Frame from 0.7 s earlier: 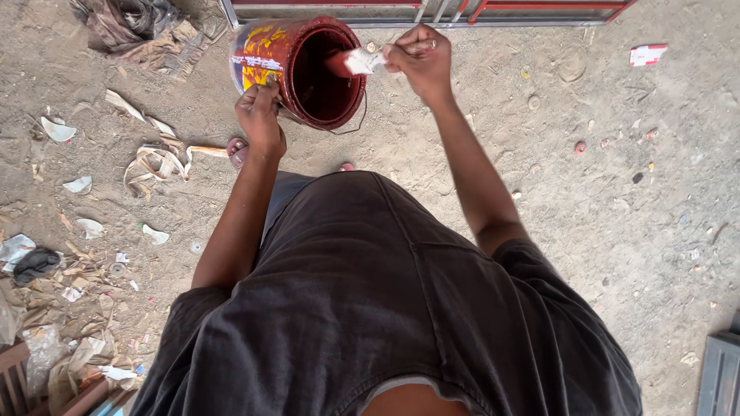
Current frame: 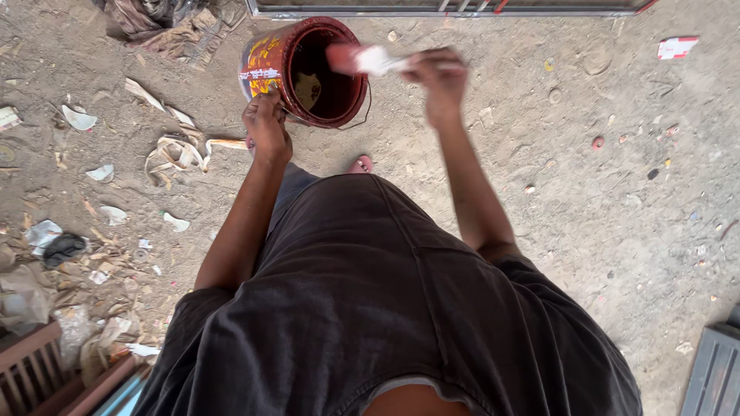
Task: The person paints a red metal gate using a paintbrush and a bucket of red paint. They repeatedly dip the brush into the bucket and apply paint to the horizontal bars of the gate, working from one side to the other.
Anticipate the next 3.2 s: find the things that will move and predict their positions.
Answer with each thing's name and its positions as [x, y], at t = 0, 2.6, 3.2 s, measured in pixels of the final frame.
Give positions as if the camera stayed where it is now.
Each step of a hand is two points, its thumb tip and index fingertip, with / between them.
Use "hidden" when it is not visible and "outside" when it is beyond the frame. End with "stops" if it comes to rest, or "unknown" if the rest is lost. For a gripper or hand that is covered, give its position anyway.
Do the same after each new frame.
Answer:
red paint bucket with yellow label: [306, 72] [234, 27] [249, 22]
paintbrush: [372, 60] hidden outside
left hand: [270, 93]/[275, 106] [191, 42]/[198, 48] [207, 39]/[204, 48]
right hand: [418, 56]/[422, 59] outside outside

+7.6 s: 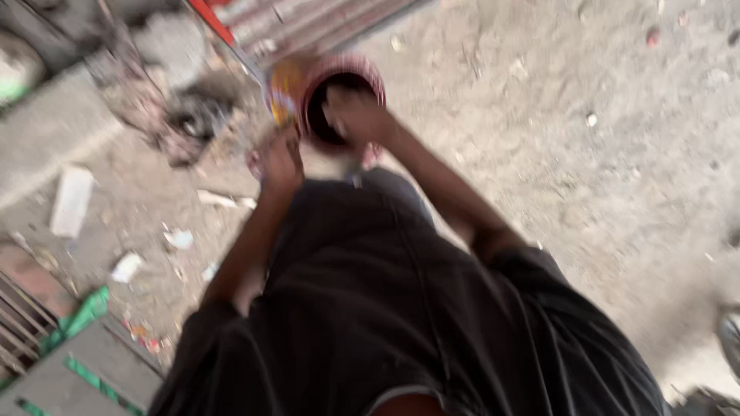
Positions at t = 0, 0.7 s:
red paint bucket with yellow label: [326, 102] [320, 76]
left hand: [288, 127]/[286, 129] [286, 105]/[281, 115]
right hand: [335, 119]/[330, 114] [395, 107]/[400, 106]

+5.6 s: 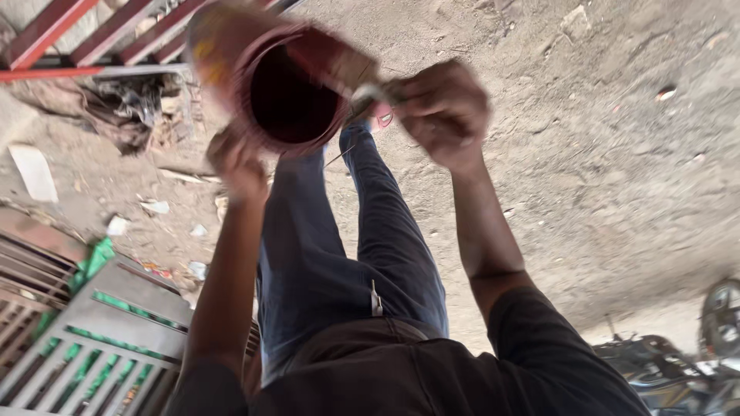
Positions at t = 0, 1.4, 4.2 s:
red paint bucket with yellow label: [275, 79] [305, 48] [193, 100]
paintbrush: [365, 90] [415, 70] hidden
left hand: [251, 146]/[225, 133] [283, 91]/[283, 106] [165, 155]/[171, 165]
right hand: [390, 106]/[403, 107] [450, 73]/[463, 79] unknown

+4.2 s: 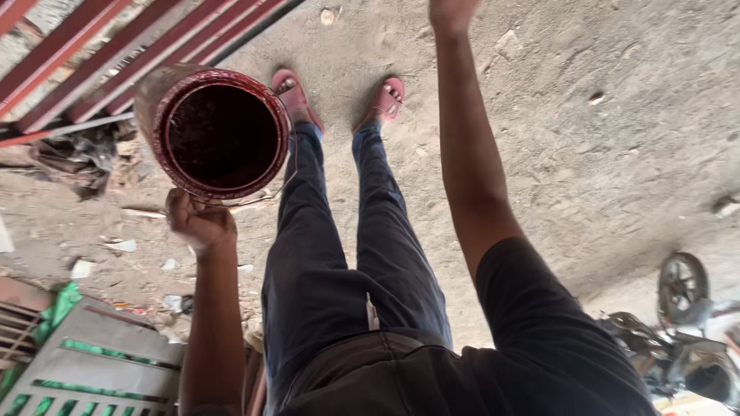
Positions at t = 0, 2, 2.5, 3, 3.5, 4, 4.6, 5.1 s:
red paint bucket with yellow label: [215, 133] [226, 119] [199, 163] [206, 148] [145, 172] [143, 195] [135, 165] [139, 162]
left hand: [178, 189]/[187, 200] [191, 181]/[198, 195] [189, 228]/[198, 227] [207, 207]/[216, 222] [154, 230]/[158, 240] [150, 240]/[156, 257] [150, 215]/[155, 230] [151, 215]/[152, 224]

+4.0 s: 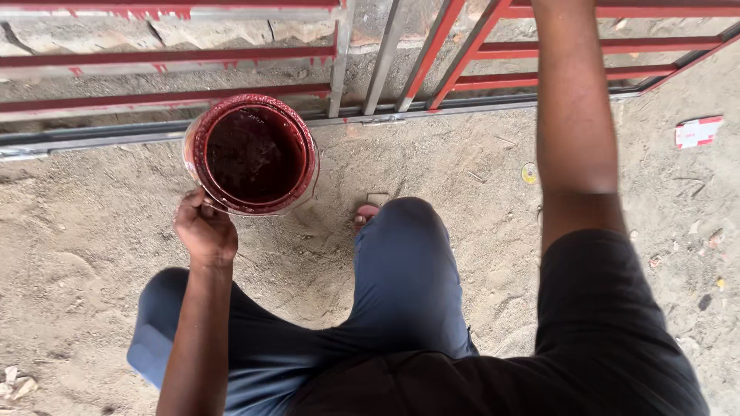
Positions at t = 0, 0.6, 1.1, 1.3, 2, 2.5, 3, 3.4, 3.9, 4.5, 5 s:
red paint bucket with yellow label: [251, 154] [242, 147] [248, 146] [246, 142] [252, 156] [232, 159] [235, 160] [232, 154] stops
paintbrush: hidden hidden hidden [382, 19] [324, 83] [284, 127] [302, 115] [280, 117] [331, 85] [394, 46] hidden
left hand: [202, 191]/[195, 204] [197, 187]/[191, 198] [200, 186]/[196, 191] [200, 186]/[196, 194] [227, 186]/[227, 189] [211, 185]/[211, 200] [213, 181]/[217, 194] [214, 175]/[217, 192] [207, 177]/[210, 194] [191, 185]/[193, 203] [192, 190]/[195, 205]
right hand: [453, 17]/[453, 10] [428, 23]/[431, 23] [422, 24]/[419, 22] [394, 51]/[398, 60] [266, 164]/[263, 155] [305, 124]/[309, 117] [331, 111]/[333, 104] [303, 86]/[303, 80] [389, 33]/[391, 27] [394, 57]/[404, 64] unknown

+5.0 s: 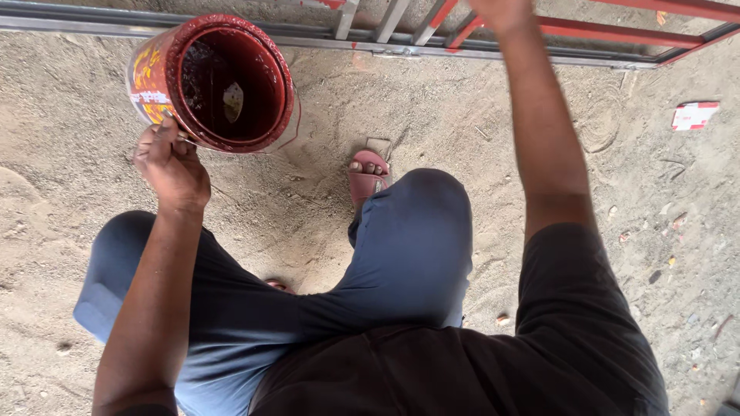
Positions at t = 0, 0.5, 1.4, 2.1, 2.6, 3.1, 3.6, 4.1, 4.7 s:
paintbrush: hidden hidden hidden hidden [391, 39] outside [375, 61] [373, 52] [377, 46]

